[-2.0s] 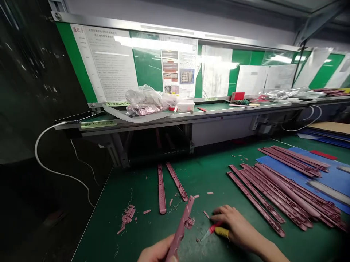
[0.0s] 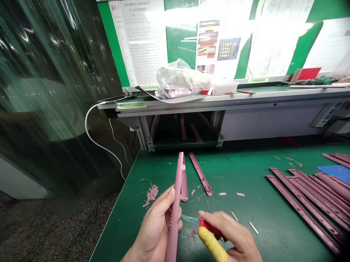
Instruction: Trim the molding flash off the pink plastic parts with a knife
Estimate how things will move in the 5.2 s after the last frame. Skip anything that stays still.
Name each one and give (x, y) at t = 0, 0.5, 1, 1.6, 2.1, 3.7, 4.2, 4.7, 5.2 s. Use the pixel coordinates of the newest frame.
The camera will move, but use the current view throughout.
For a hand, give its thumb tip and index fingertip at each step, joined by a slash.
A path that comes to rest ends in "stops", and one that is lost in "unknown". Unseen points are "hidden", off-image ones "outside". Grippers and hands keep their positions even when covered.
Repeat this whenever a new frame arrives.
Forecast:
pink plastic shell part: (175, 211) (181, 210) (180, 213) (189, 215) (188, 217) (184, 215) (188, 214) (179, 211) (183, 214)
red-handled trimming knife: (202, 223) (205, 215) (203, 230) (212, 209) (233, 171) (207, 213) (223, 173) (211, 189) (208, 185)
left hand: (175, 189)/(180, 190) (180, 194)/(185, 195) (182, 192)/(186, 191) (189, 203)/(190, 195) (187, 203)/(191, 201) (183, 199)/(188, 198) (184, 204)/(193, 199) (180, 199)/(182, 190) (187, 207)/(187, 196)
right hand: (205, 237)/(199, 214) (205, 223)/(199, 211) (205, 246)/(199, 225) (210, 218)/(206, 208) (234, 174)/(223, 169) (205, 221)/(201, 210) (222, 177)/(213, 174) (206, 192)/(202, 200) (198, 204)/(198, 186)

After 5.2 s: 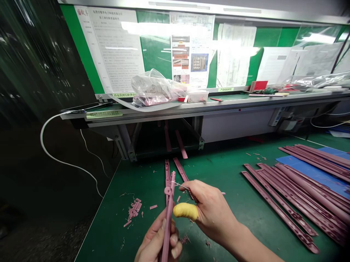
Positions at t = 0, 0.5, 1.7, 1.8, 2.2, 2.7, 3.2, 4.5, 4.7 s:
pink plastic shell part: (167, 227) (150, 227) (64, 213) (72, 213) (122, 205) (115, 255) (104, 222) outside outside
red-handled trimming knife: (189, 191) (190, 226) (174, 245) (177, 239) (179, 260) (195, 243) outside (211, 249) (210, 255)
left hand: (171, 218)/(171, 205) (149, 190)/(150, 181) outside/(125, 205) outside/(128, 204) (118, 190)/(120, 174) outside/(165, 228) outside/(155, 257) unknown
right hand: (179, 214)/(181, 193) (182, 241)/(179, 246) (180, 255)/(175, 250) (182, 248)/(179, 248) outside/(159, 255) (190, 249)/(184, 257) outside outside/(214, 253) outside/(216, 254)

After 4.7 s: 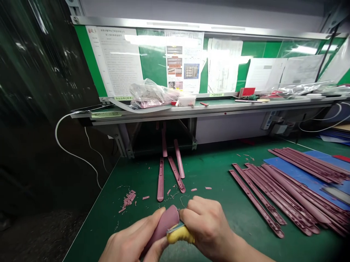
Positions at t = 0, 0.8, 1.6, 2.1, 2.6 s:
pink plastic shell part: (153, 240) (148, 202) (153, 202) (153, 203) (154, 198)
red-handled trimming knife: (180, 225) (202, 201) (165, 234) (164, 239) (171, 244)
left hand: (161, 234)/(170, 206) (146, 214)/(165, 198) (154, 176)/(157, 178) (151, 178)/(160, 172) (159, 177)/(159, 172)
right hand: (178, 232)/(188, 227) (188, 203)/(186, 210) outside/(169, 241) outside/(165, 245) outside/(164, 244)

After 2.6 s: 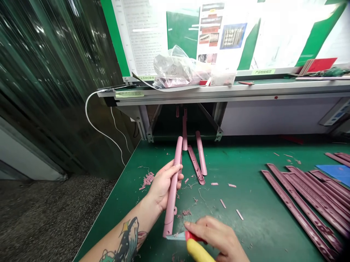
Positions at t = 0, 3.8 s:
pink plastic shell part: (173, 186) (154, 188)
red-handled trimming knife: (189, 236) (193, 167)
pink plastic shell part: (196, 165) (193, 159)
left hand: (180, 165)/(179, 161) (157, 191)/(150, 184)
right hand: (192, 261)/(183, 233) (195, 170)/(195, 170)

